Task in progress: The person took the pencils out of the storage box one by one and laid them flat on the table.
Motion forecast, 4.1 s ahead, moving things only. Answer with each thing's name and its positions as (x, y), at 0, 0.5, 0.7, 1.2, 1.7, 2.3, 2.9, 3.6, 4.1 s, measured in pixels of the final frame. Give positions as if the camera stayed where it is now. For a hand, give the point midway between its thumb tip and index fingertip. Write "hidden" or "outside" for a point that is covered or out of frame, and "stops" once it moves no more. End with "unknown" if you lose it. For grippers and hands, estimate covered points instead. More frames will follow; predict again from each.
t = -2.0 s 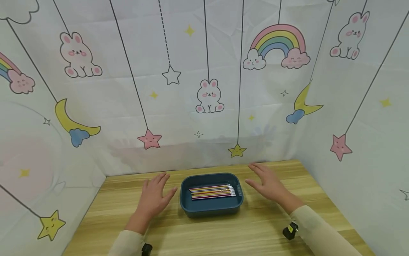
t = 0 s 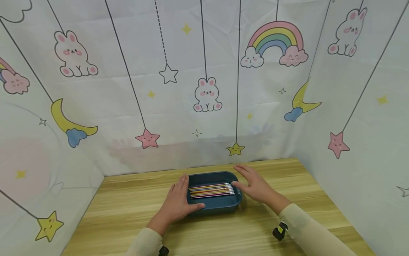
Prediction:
right hand: (229, 174) (222, 177) (217, 181) (209, 194) (205, 196) stops

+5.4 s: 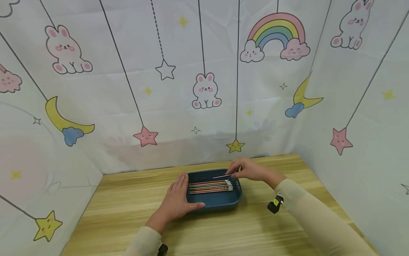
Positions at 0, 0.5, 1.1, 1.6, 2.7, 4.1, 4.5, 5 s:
dark blue striped pencil: (233, 174) (248, 168) (258, 166) (260, 167) (260, 173) stops
right hand: (224, 175) (239, 169) (249, 166) (251, 167) (249, 172) (249, 168) (244, 166) (229, 169)

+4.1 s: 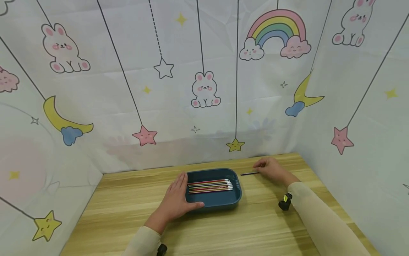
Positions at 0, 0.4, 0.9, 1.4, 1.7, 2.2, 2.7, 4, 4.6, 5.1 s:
right hand: (249, 168) (244, 165) (229, 169) (215, 175) (208, 180) (202, 186) (200, 191) stops

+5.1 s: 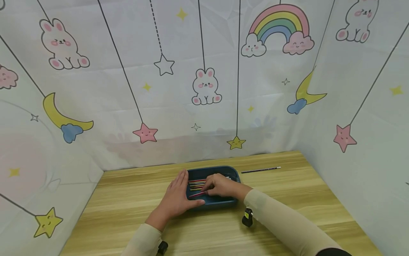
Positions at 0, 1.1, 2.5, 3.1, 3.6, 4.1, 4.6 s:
red striped pencil: (210, 191) (219, 178) (262, 166) (265, 166) (263, 170) stops
right hand: (200, 191) (214, 179) (251, 167) (255, 166) (254, 169) (252, 171) (250, 172)

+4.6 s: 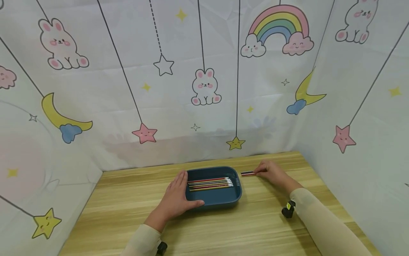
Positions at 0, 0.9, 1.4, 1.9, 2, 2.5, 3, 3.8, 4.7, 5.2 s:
right hand: (250, 172) (250, 173) (250, 172) (249, 171) (248, 170) (236, 168) (222, 173) (206, 183) (202, 189) (201, 189)

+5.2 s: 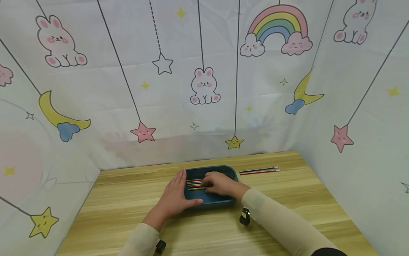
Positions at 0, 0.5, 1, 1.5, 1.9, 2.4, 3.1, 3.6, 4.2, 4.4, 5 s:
yellow striped pencil: (210, 188) (210, 189) (209, 189) (209, 188) (208, 185) (212, 179) (239, 172) (256, 169) (261, 169) stops
right hand: (200, 188) (199, 190) (199, 190) (199, 188) (199, 184) (202, 179) (229, 172) (245, 169) (252, 169) stops

